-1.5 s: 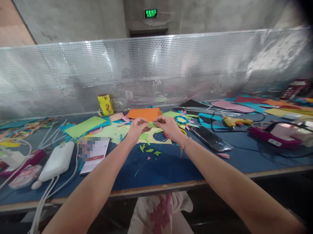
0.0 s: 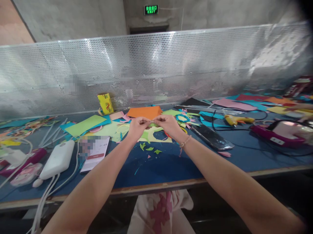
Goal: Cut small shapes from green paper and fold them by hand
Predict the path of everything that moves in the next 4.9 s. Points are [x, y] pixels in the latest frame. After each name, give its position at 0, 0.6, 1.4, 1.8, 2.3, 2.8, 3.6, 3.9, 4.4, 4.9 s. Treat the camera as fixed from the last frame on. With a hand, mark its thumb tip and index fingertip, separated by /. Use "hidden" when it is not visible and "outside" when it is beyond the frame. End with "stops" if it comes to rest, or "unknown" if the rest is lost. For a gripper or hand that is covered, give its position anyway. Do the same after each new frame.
right hand: [153, 121]/[153, 123] [151, 123]/[152, 124] [152, 123]/[153, 122] [153, 122]/[155, 124] [151, 123]/[152, 125] [157, 116]/[155, 121] [153, 124]/[154, 122] stops

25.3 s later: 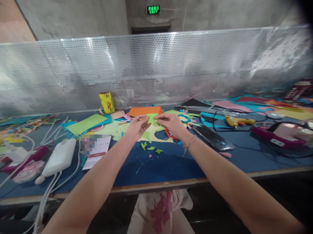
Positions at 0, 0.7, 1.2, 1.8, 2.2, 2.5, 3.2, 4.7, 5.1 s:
right hand: [155, 122]/[154, 119] [157, 119]/[156, 117] [157, 120]/[157, 117] [157, 119]/[157, 114] [157, 120]/[155, 114] [158, 117]/[158, 114] stops

